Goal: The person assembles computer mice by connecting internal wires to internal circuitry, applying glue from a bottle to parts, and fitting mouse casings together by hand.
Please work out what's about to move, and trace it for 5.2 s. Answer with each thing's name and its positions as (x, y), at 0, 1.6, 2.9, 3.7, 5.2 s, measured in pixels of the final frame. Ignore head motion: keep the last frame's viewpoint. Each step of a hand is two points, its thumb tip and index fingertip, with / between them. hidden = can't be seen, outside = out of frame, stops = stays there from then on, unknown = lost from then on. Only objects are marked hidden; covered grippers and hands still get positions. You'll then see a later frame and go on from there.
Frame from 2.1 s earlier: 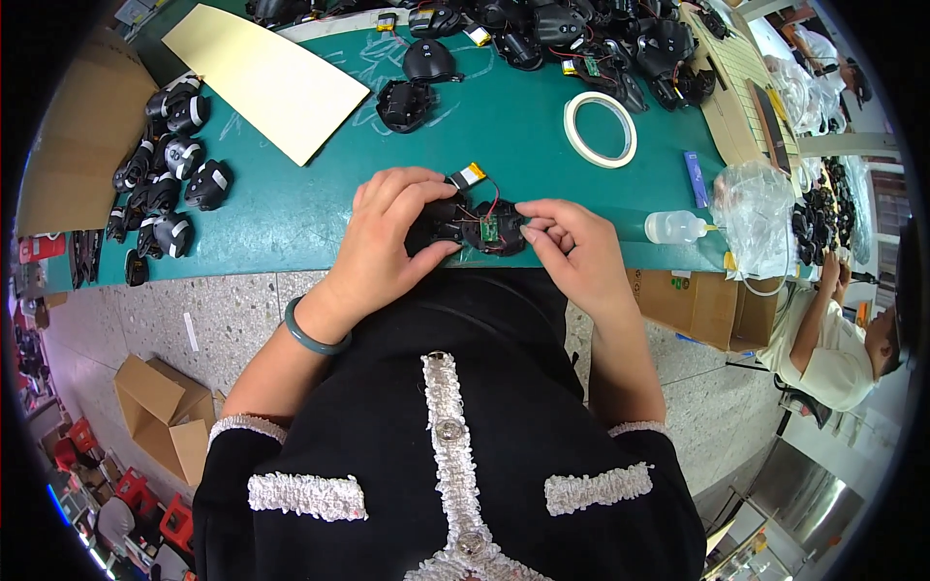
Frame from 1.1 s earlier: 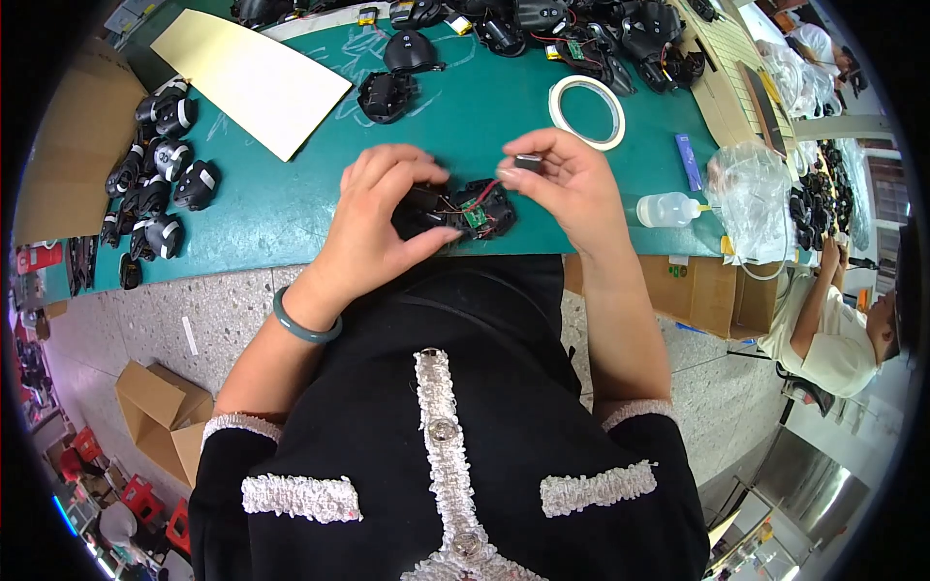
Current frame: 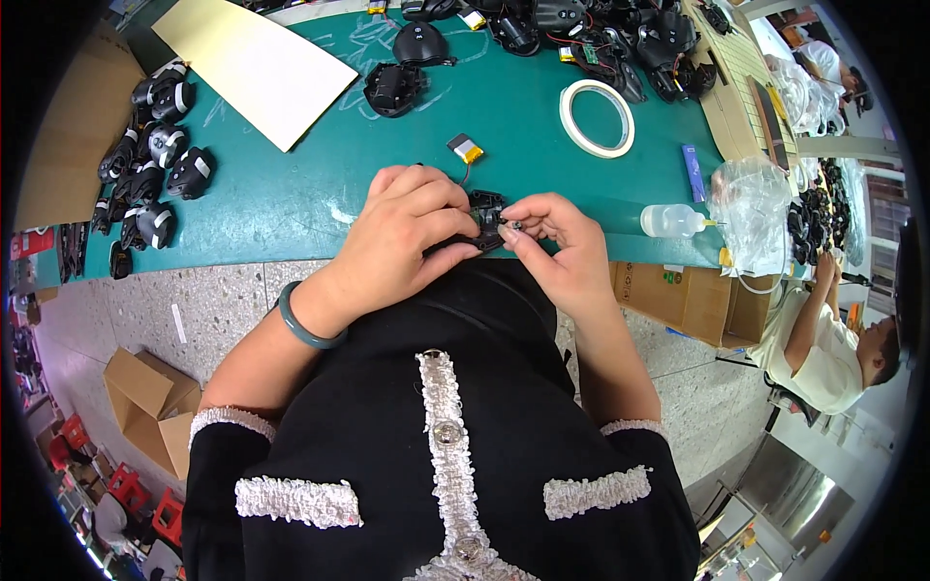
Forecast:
small silver battery with yellow tape: (465, 148) (465, 148) (465, 148) (465, 148) (528, 190)
left hand: (464, 253)/(467, 233) (466, 254)/(484, 238) (471, 267)/(482, 248) (468, 252)/(478, 234) (448, 224)/(454, 191)
right hand: (504, 233)/(507, 220) (508, 229)/(514, 218) (518, 258)/(511, 234) (515, 259)/(499, 216) (521, 198)/(516, 160)

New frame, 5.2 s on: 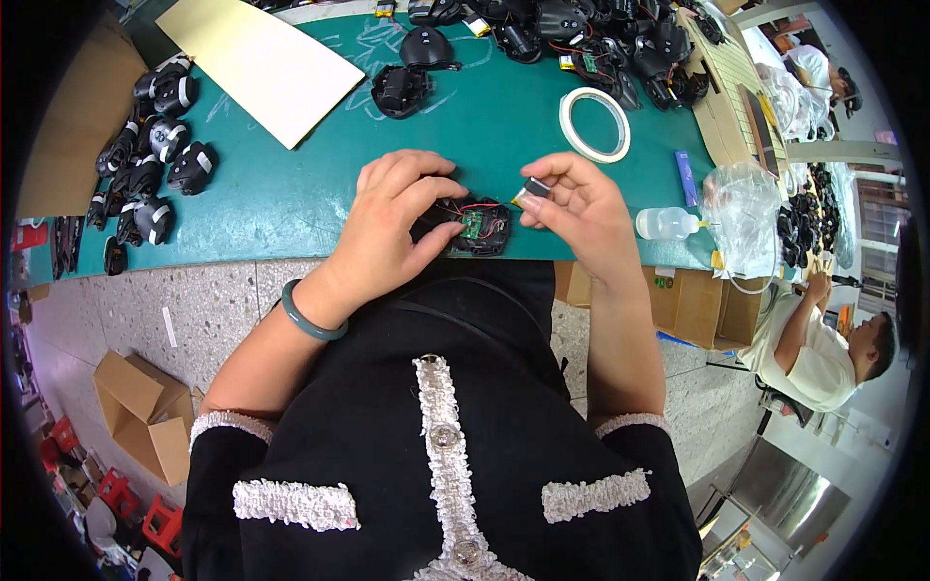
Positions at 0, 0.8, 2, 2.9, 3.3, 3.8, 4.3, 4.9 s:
small silver battery with yellow tape: (532, 192) (561, 215) (532, 216) (501, 217) stops
left hand: (450, 225)/(457, 193) (451, 228)/(445, 209) (457, 228)/(477, 209) (449, 241)/(484, 230) stops
right hand: (523, 201)/(518, 164) (544, 223)/(552, 206) (532, 224)/(535, 203) (502, 227)/(506, 211) (506, 222)/(510, 209) (504, 217)/(508, 210) (509, 215)/(513, 208) (512, 217)/(516, 211)

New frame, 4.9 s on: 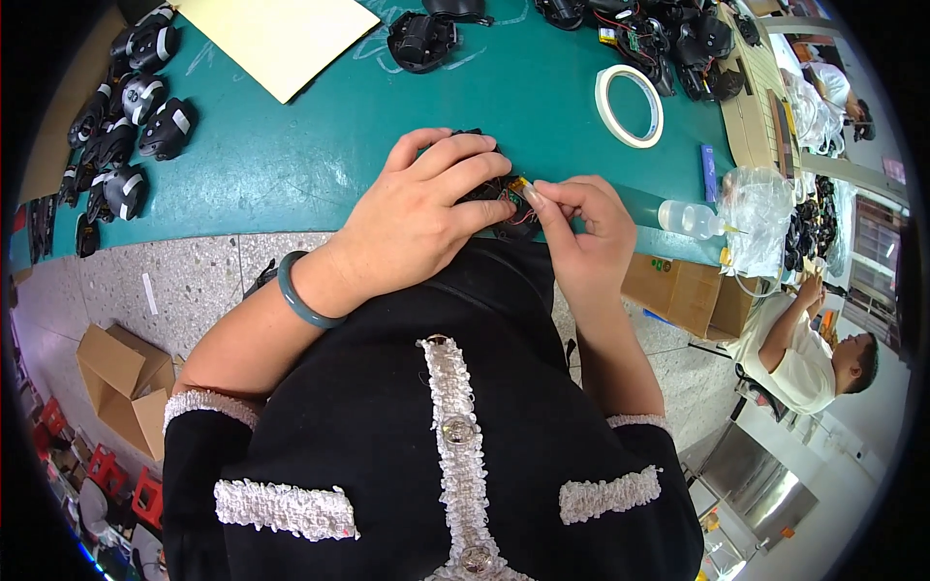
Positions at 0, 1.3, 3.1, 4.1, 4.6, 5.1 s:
open black mouse casing with green circuit board: hidden (510, 215) (490, 202) (481, 156) stops
small silver battery with yellow tape: (527, 190) (528, 199) (536, 153) hidden hidden hidden
long foam sheet with yellow backing: (270, 29) (270, 29) (270, 29) (191, 2) outside (204, 9)
right hand: (535, 194)/(541, 187) (533, 219)/(543, 202) (485, 237)/(517, 172) (390, 97)/(390, 82) (429, 96)/(440, 60) (432, 142)/(421, 124)

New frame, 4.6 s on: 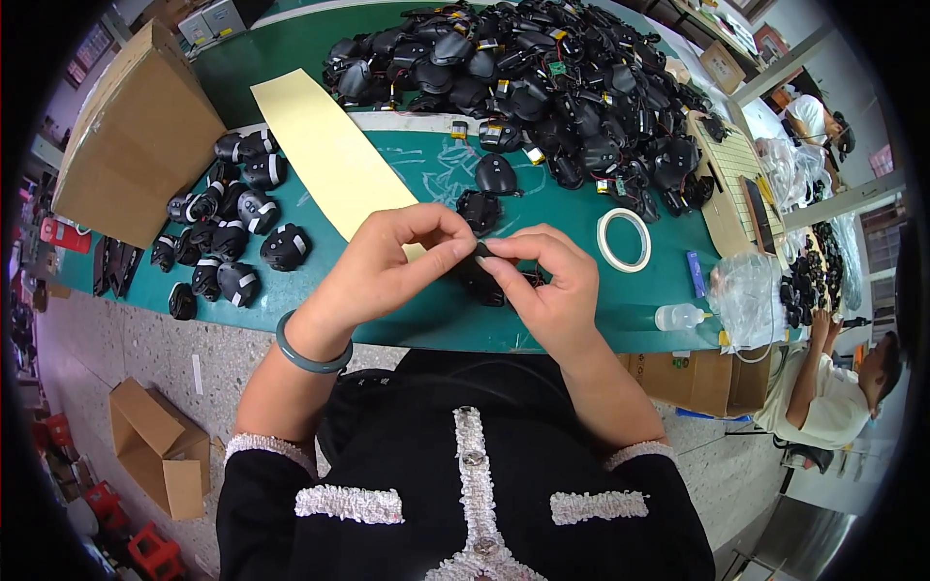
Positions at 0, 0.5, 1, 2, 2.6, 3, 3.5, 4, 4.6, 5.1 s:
small silver battery with yellow tape: hidden hidden (548, 258) (542, 239) (546, 250) (543, 249) (544, 253) (544, 261) (544, 287) (546, 304)
long foam sheet with yellow backing: (339, 168) (338, 174) (344, 176) (369, 204) stops
small black foam pad: hidden hidden (481, 301) (563, 280) (543, 255) (541, 254) (542, 256) (540, 260) (550, 278) (542, 295)
left hand: (462, 243)/(461, 250) (470, 255)/(474, 262) (458, 243)/(460, 256) (527, 249)/(533, 235) (530, 267)/(558, 238) (527, 266)/(556, 238) (527, 267)/(554, 240) (533, 263)/(541, 246) (525, 288)/(526, 280) (528, 305)/(533, 298)
right hand: (489, 263)/(495, 241) (491, 291)/(487, 282) (509, 316)/(500, 318) (567, 288)/(571, 286) (546, 266)/(548, 264) (543, 265)/(547, 264) (544, 265)/(549, 264) (549, 270)/(554, 258) (549, 293)/(566, 275) (548, 310)/(549, 297)

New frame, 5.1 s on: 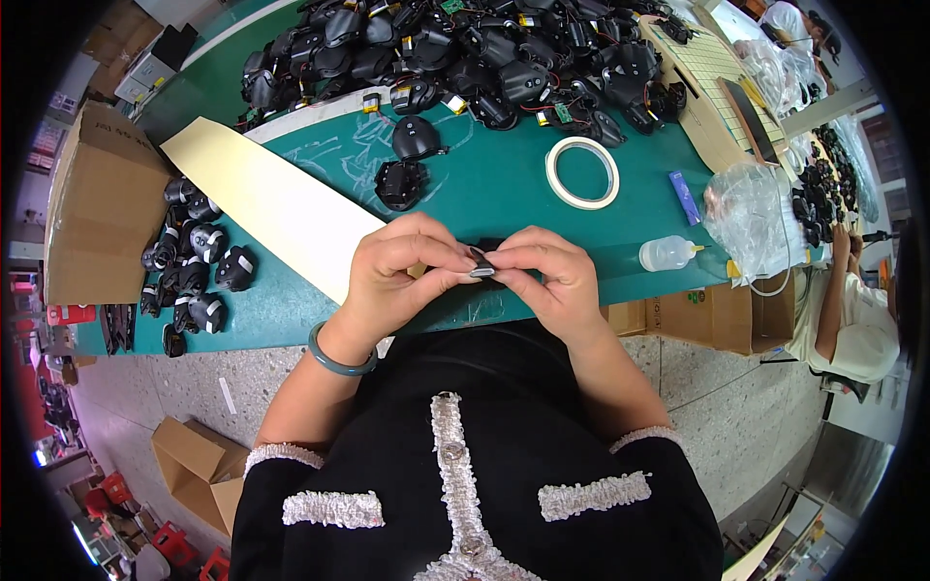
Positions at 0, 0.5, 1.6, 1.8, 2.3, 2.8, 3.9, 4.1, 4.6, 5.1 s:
open black mouse casing with green circuit board: (487, 253) (487, 253) (493, 286) (494, 290) (501, 297) (503, 297) (495, 291) (492, 290) stops
small silver battery with yellow tape: (481, 270) (489, 280) (531, 258) (532, 264) (550, 262) (547, 275) (506, 267) (506, 268) stops
small black foam pad: (481, 259) (495, 276) (527, 264) (533, 262) (552, 260) (551, 274) hidden hidden hidden hidden
left hand: (466, 273)/(466, 265) (473, 277)/(475, 271) (488, 314)/(491, 269) (485, 313)/(492, 278) (483, 314)/(507, 286) (479, 316)/(514, 278) (486, 316)/(488, 282) (485, 314)/(481, 267) stops
right hand: (495, 273)/(490, 259) (474, 290)/(486, 270) (532, 270)/(529, 245) (526, 274)/(524, 245) (537, 279)/(539, 241) (540, 294)/(546, 251) (517, 274)/(517, 257) (515, 278)/(514, 260) (515, 281)/(517, 268) (515, 287)/(516, 276)

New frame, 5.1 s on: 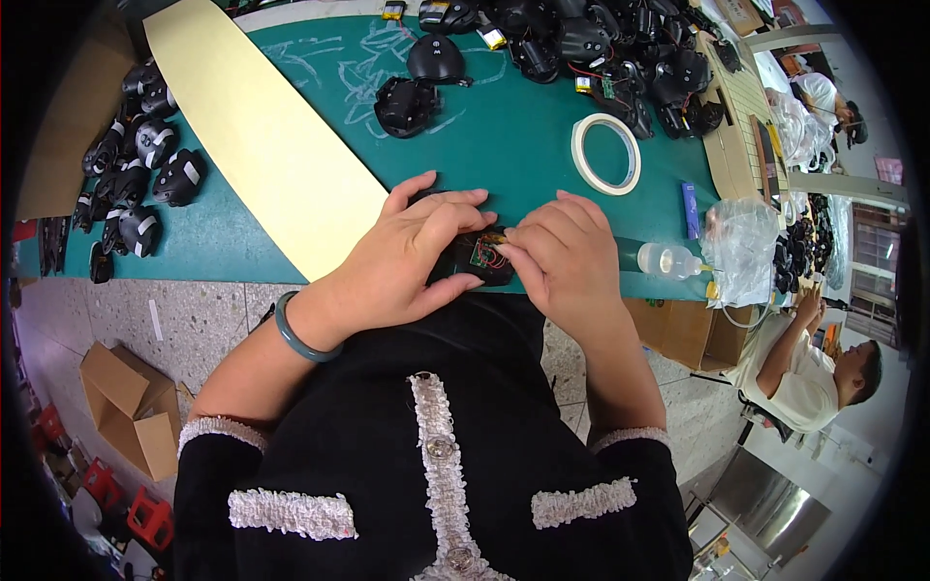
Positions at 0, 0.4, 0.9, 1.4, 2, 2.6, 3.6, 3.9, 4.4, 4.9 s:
open black mouse casing with green circuit board: (480, 257) (476, 259) (478, 259) (487, 258) (497, 255) (494, 258) (485, 253) (485, 255) (484, 251) (495, 242)
small silver battery with yellow tape: (498, 237) (490, 231) (496, 239) (509, 238) (517, 240) (510, 238) (498, 231) (497, 237) (495, 244) hidden
left hand: (468, 278)/(484, 221) (471, 282)/(483, 224) (472, 284)/(484, 225) (468, 278)/(482, 243) (469, 277)/(494, 255) (470, 277)/(478, 254) (474, 274)/(478, 230) (476, 282)/(480, 234) (469, 279)/(480, 230) (486, 251)/(496, 216)
right hand: (507, 253)/(514, 242) (497, 253)/(502, 246) (498, 251)/(506, 237) (509, 249)/(517, 235) (523, 248)/(530, 235) (518, 250)/(523, 235) (505, 239)/(512, 228) (503, 246)/(508, 234) (499, 257)/(513, 205) (495, 258)/(515, 228)

